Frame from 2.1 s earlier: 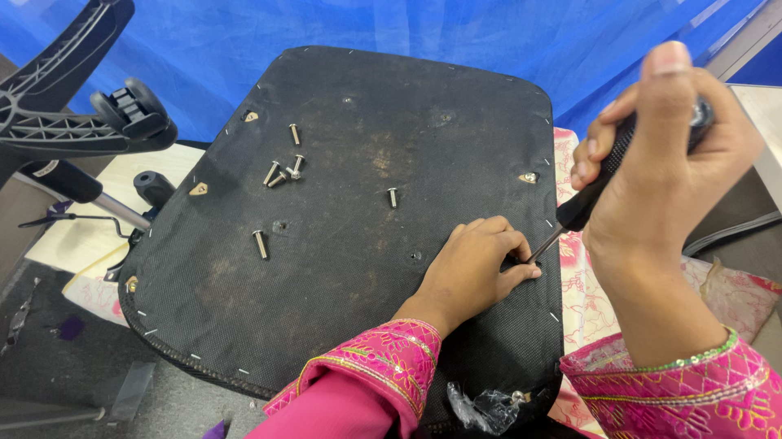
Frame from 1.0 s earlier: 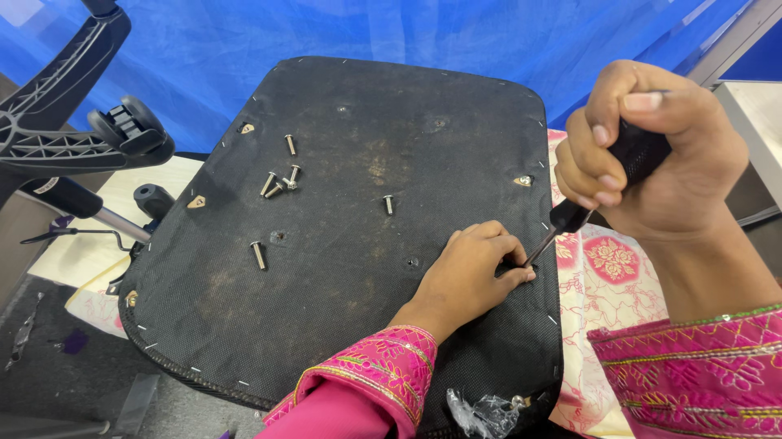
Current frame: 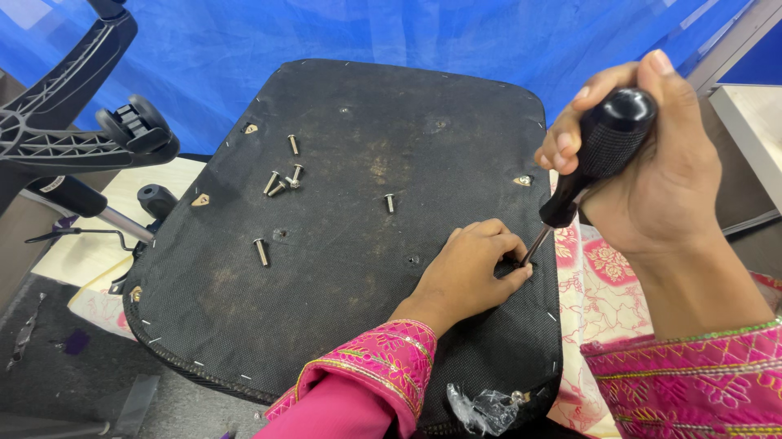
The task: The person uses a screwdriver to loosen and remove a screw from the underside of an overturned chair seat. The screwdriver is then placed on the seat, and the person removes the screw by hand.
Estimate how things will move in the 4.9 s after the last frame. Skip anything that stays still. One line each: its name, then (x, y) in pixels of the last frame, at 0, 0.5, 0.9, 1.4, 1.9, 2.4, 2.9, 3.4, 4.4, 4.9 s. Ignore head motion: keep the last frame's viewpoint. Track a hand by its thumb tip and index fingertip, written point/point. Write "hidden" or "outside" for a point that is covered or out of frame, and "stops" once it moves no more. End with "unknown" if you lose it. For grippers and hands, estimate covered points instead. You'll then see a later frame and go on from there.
black-handled screwdriver: (574, 185) (577, 180) (582, 173) (581, 168) (592, 169) (591, 169) (584, 167) stops
right hand: (673, 70)/(598, 129) (677, 93)/(604, 82) (717, 67)/(614, 91) (690, 75)/(627, 72) (699, 86)/(640, 79) (699, 67)/(648, 59) (672, 82)/(654, 54) (667, 79)/(647, 55) (640, 77)/(639, 63) (635, 79)/(624, 70)

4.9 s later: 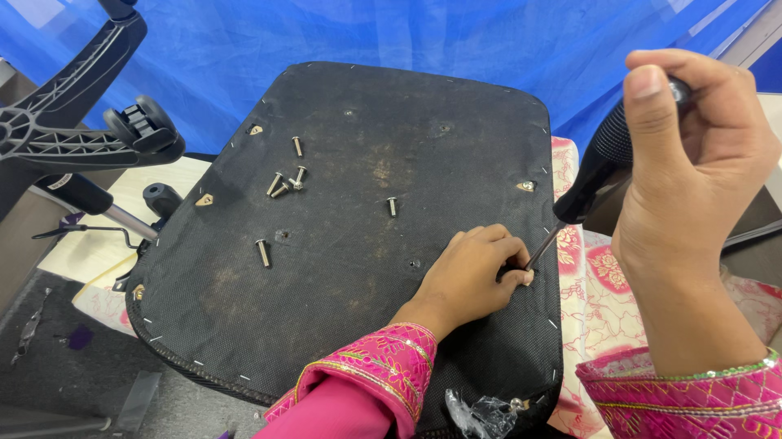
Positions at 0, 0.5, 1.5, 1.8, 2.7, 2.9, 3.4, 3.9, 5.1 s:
right hand: (646, 86)/(635, 77) (648, 85)/(630, 78) (645, 83)/(628, 78) (642, 83)/(625, 78) (640, 84)/(623, 79) (640, 80)/(625, 79) (663, 97)/(638, 91) (680, 97)/(661, 112) (630, 89)/(643, 85)

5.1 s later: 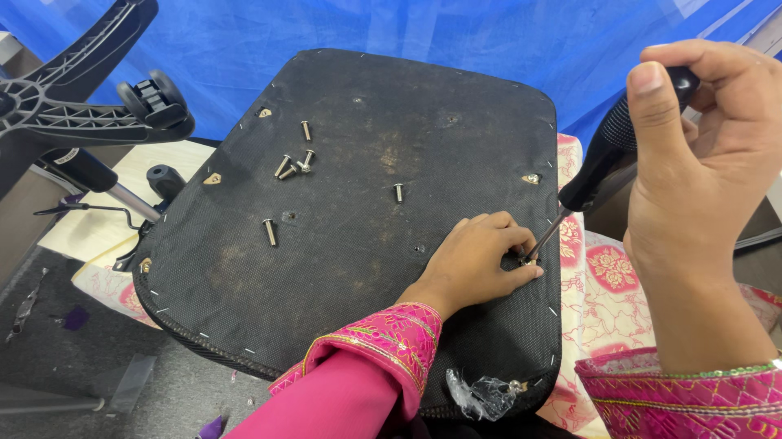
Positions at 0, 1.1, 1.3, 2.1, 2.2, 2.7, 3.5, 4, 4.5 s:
black-handled screwdriver: (598, 167) (605, 171) (606, 169) (618, 172) stops
right hand: (647, 77)/(660, 74) (680, 90)/(676, 81) (666, 104)/(677, 79) (701, 108)/(722, 64) (708, 104)/(705, 73) (711, 110)/(711, 63) (679, 112)/(686, 84) (738, 116)/(700, 90) (698, 101)/(706, 70)

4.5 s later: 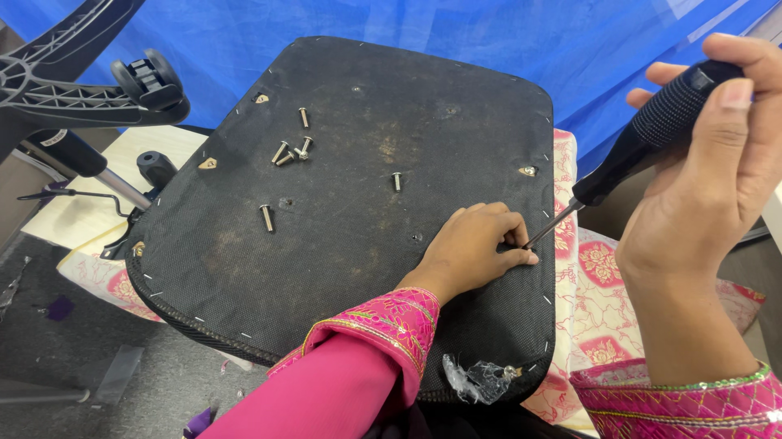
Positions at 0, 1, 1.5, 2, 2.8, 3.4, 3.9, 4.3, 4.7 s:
right hand: (700, 89)/(708, 59) (673, 118)/(734, 59) (677, 120)/(729, 62) (679, 117)/(719, 71) (640, 148)/(708, 90) (669, 126)/(715, 75) (662, 110)/(718, 62) (687, 96)/(706, 57) (719, 92)/(707, 46)

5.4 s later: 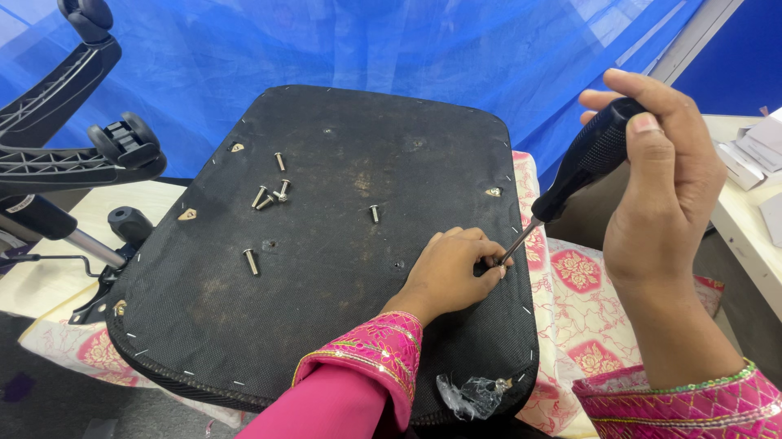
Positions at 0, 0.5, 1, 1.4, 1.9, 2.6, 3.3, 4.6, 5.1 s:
left hand: (501, 271)/(505, 265) (513, 279)/(488, 272) (507, 273)/(498, 267) (513, 284)/(486, 271) (504, 273)/(501, 267) (508, 277)/(501, 266) (515, 285)/(491, 270) (508, 279)/(501, 264) (514, 281)/(492, 269)
right hand: (644, 108)/(612, 84) (596, 124)/(610, 105) (622, 112)/(612, 99) (618, 124)/(615, 96) (638, 128)/(624, 99) (630, 116)/(615, 88) (599, 109)/(602, 89) (613, 120)/(623, 77) (590, 119)/(610, 79)

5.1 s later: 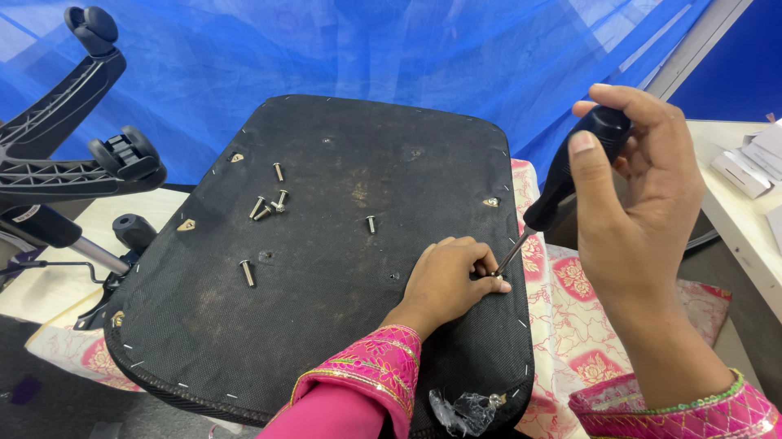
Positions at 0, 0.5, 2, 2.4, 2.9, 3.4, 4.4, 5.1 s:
black-handled screwdriver: (557, 189) (563, 187) (563, 193) (556, 192) (555, 188) (556, 188) (609, 124) (455, 232)
right hand: (579, 132)/(598, 94) (597, 135)/(609, 94) (590, 116)/(607, 100) (595, 112)/(598, 89) (593, 120)/(602, 96) (572, 128)/(594, 91) (696, 72)/(737, 65) (491, 240)/(516, 234)

